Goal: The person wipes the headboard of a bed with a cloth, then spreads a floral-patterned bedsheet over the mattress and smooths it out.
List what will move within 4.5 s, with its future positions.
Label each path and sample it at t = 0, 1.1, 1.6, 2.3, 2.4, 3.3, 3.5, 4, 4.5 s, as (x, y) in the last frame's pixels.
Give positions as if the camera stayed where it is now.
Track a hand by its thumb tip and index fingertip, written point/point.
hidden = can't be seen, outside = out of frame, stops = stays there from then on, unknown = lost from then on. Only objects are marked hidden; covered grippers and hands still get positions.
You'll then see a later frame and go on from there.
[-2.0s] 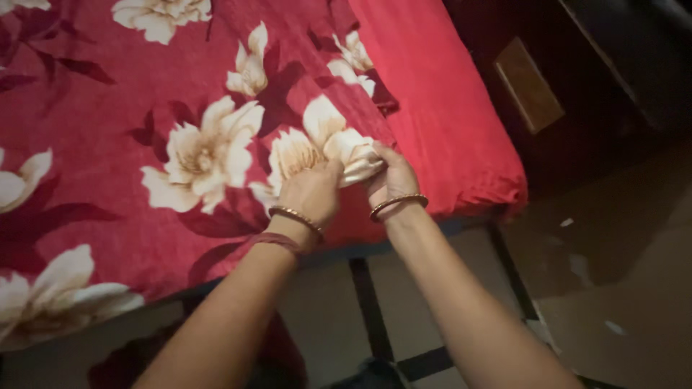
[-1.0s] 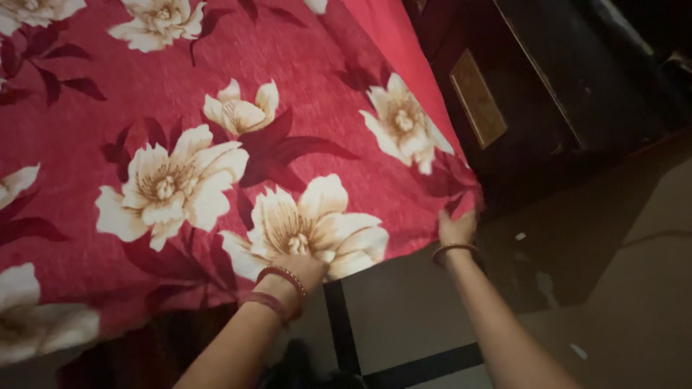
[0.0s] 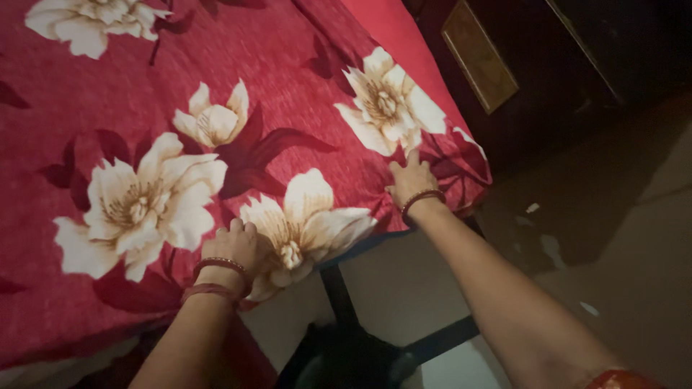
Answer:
red floral bedsheet: (211, 130) (189, 111) (186, 136) (210, 125) (211, 124) (205, 104) (215, 97) (211, 97) (206, 107)
left hand: (257, 262)/(248, 238) (258, 277)/(251, 269) (294, 251)/(289, 213) (296, 247)/(296, 214) (294, 251)/(297, 216) (386, 58)/(383, 71) (422, 76)/(379, 78) (423, 121)/(416, 108) (346, 160)/(334, 159)
right hand: (387, 191)/(392, 171) (407, 253)/(402, 238) (394, 160)/(411, 137) (428, 135)/(404, 124) (432, 127)/(405, 132) (462, 123)/(441, 101) (448, 124)/(439, 103) (472, 173)/(467, 169) (425, 185)/(423, 177)

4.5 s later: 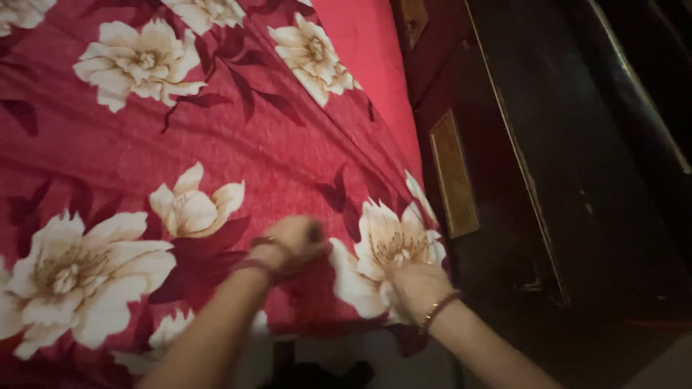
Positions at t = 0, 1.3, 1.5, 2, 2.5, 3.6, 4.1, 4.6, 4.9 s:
red floral bedsheet: (205, 168) (172, 181) (172, 188) (162, 192) (181, 194) (199, 183) (201, 176) (211, 170) (220, 162)
left hand: (326, 247)/(317, 241) (236, 335)/(243, 328) (245, 364)/(252, 355) (239, 253)/(230, 224) (254, 240)/(249, 233) (327, 152)/(319, 164) (323, 166)/(326, 174) (323, 157)/(329, 164) (336, 138)/(313, 148)
right hand: (400, 292)/(400, 282) (376, 292)/(375, 292) (364, 317)/(377, 316) (296, 248)/(304, 233) (332, 221)/(340, 185) (357, 168)/(374, 154) (348, 177)/(354, 171) (352, 163)/(350, 168) (376, 163)/(384, 159)

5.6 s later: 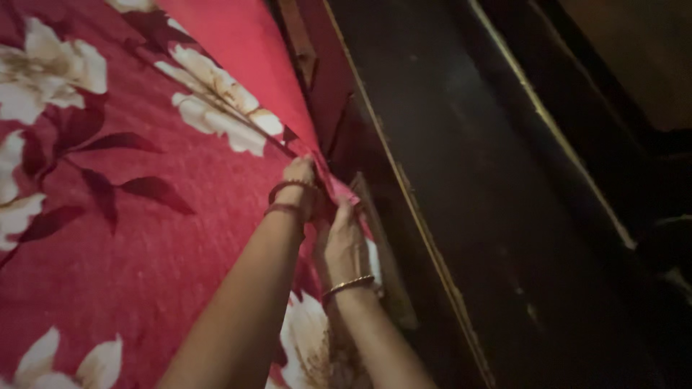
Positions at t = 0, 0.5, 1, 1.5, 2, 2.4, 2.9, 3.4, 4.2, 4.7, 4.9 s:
red floral bedsheet: (135, 232) (154, 209) (162, 199) (167, 187) (185, 177) (172, 223) (166, 257) (167, 247) (134, 282) (110, 283) (115, 280)
left hand: (310, 153)/(313, 159) (299, 148)/(314, 168) (313, 159)/(339, 184) (322, 149)/(342, 170) (329, 165)/(344, 169) (348, 237)/(358, 221) (343, 308)/(355, 280) (330, 311)/(353, 280) (293, 376)/(283, 339) (256, 347)/(279, 307) (258, 357)/(283, 312)
right hand: (324, 221)/(341, 192) (317, 229)/(342, 202) (320, 246)/(328, 231) (316, 250)/(324, 236) (318, 237)/(329, 218) (347, 285)/(371, 253) (334, 315)/(346, 296) (324, 311)/(328, 301) (349, 343)/(365, 315) (346, 327)/(358, 309) (342, 323)/(354, 307)

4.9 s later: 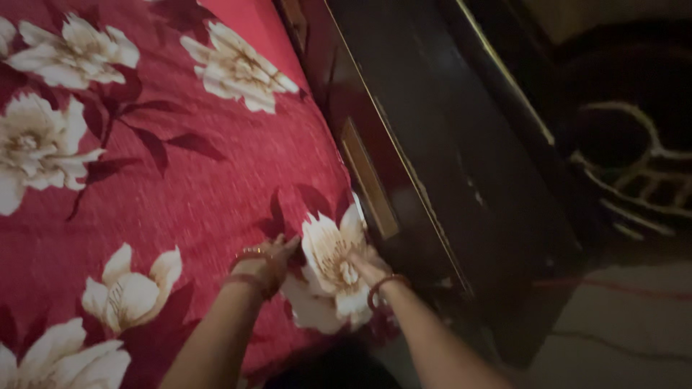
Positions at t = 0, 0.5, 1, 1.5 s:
left hand: (276, 265)/(295, 235) (278, 296)/(302, 236) (285, 273)/(300, 229) (285, 269)/(301, 218)
right hand: (346, 251)/(358, 248) (343, 254)/(372, 247) (342, 272)/(364, 252) (340, 255)/(367, 242)

